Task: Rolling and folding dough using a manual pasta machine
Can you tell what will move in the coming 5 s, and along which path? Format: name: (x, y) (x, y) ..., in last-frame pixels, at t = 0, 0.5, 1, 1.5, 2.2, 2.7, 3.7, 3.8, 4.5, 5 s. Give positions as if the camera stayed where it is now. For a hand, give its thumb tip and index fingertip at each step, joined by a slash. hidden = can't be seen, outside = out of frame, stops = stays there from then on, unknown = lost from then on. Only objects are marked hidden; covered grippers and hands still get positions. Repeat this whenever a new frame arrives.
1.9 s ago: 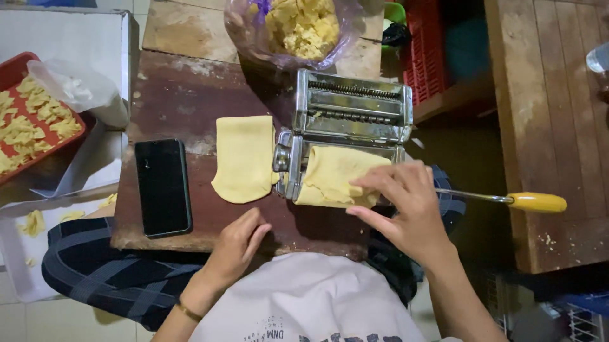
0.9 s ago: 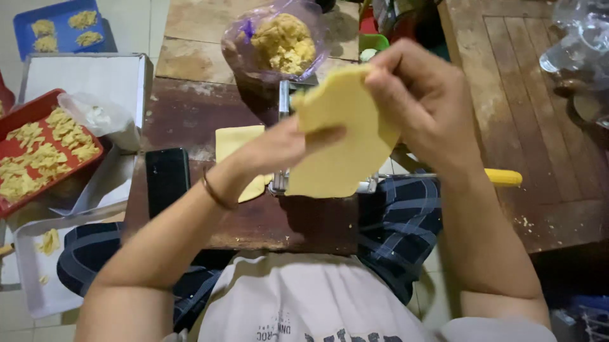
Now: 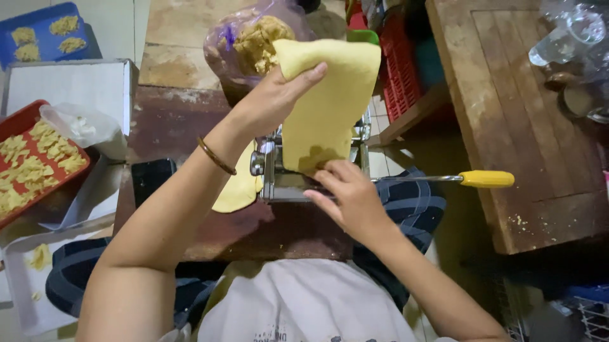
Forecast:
long yellow dough sheet: (325, 105) (327, 104) (323, 117) (323, 114) (317, 115) (319, 112) (318, 103) (317, 102) (313, 126) (311, 137)
pasta machine crank with yellow grip: (462, 179) (462, 179) (462, 179) (462, 179) (462, 179) (462, 179) (381, 201) (407, 235) (405, 246) (383, 181)
left hand: (320, 71)/(333, 71) (318, 83)/(335, 61) (308, 99)/(324, 81) (307, 94)/(322, 77) (300, 97)/(314, 80) (303, 101)/(318, 82) (312, 107)/(322, 95) (311, 104)/(321, 93) (306, 107)/(314, 105) (281, 111)/(303, 109)
right hand: (310, 193)/(314, 175) (390, 207)/(376, 196) (342, 163)/(352, 145) (335, 149)/(345, 137) (321, 162)/(342, 167) (324, 167)/(344, 158) (391, 213)/(389, 208) (419, 236)/(407, 227) (425, 253)/(412, 239) (392, 171)/(387, 168)

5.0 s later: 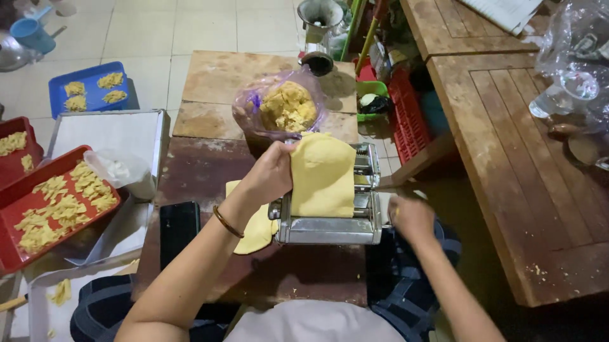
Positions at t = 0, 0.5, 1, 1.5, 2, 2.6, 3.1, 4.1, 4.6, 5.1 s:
long yellow dough sheet: (323, 177) (329, 180) (332, 183) (323, 194) (325, 194) (324, 193) (328, 194) (323, 201) (312, 206) hidden
pasta machine crank with yellow grip: (392, 217) (452, 213) (399, 263) (409, 174) (411, 271) (444, 194) (418, 163) (390, 215) (436, 254) (390, 181)
left hand: (296, 153)/(315, 151) (322, 157)/(327, 166) (320, 182)/(333, 161) (307, 170)/(323, 152) (320, 189)/(328, 178) (306, 208)/(320, 185) (312, 201)/(318, 192) (306, 200)/(301, 203) (294, 253)/(298, 228) (289, 237)/(293, 218)
right hand: (400, 208)/(395, 204) (465, 208)/(462, 199) (411, 275)/(407, 265) (417, 162)/(418, 159) (427, 275)/(417, 268) (460, 169)/(451, 174) (430, 146)/(427, 146) (391, 216)/(390, 214) (461, 238)/(452, 237) (401, 178)/(399, 181)

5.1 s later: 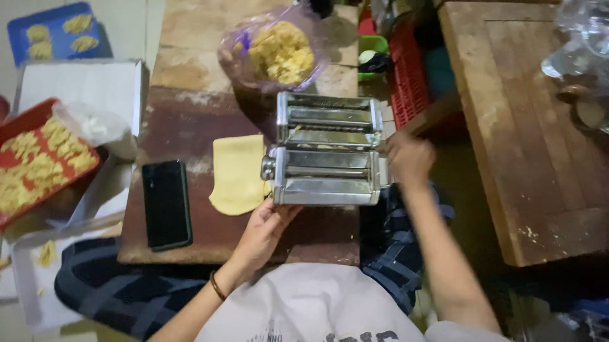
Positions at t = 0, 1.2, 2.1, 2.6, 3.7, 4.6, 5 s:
long yellow dough sheet: hidden (291, 242) (252, 260) (276, 247) (315, 203) (329, 117) (333, 119)
pasta machine crank with yellow grip: (388, 152) (415, 140) stops
left hand: (286, 211)/(290, 192) (251, 265)/(258, 267) (179, 271)/(168, 277) (190, 263)/(185, 261) (268, 301)/(296, 252) (320, 94)/(329, 73) (322, 89)/(341, 83)
right hand: (399, 149)/(397, 152) (419, 196)/(415, 185) (329, 233)/(323, 215) (364, 215)/(359, 199) (341, 118)/(319, 110) (421, 93)/(391, 56) (425, 149)/(421, 125)

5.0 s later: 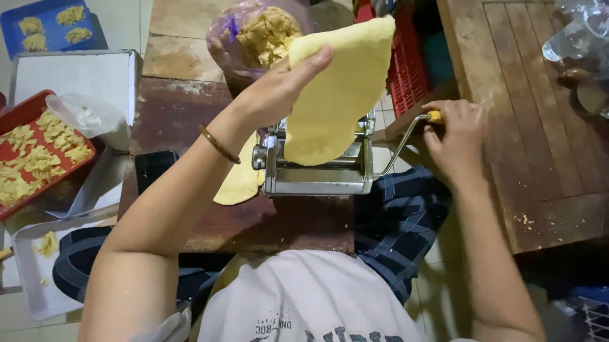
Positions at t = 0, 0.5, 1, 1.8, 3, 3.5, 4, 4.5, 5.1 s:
long yellow dough sheet: (335, 93) (335, 112) (330, 118) (326, 126) (322, 157) (315, 164) (308, 193) (300, 223) outside
pasta machine crank with yellow grip: (422, 118) (418, 230) (390, 218) (440, 160) (423, 130) (441, 151) (435, 204) (387, 171) (361, 200)
left hand: (323, 57)/(344, 55) (316, 97)/(338, 91) (322, 103)/(343, 94) (325, 119)/(334, 86) (328, 124)/(347, 114) (296, 208)/(308, 181) (302, 192)/(307, 172) (291, 241)/(291, 244) outside
right hand: (430, 133)/(426, 107) (436, 240)/(422, 218) (400, 227)/(398, 221) (467, 161)/(445, 157) (433, 135)/(431, 130) (480, 158)/(447, 155) (466, 213)/(445, 216) (390, 185)/(385, 156) (257, 254)/(236, 251)

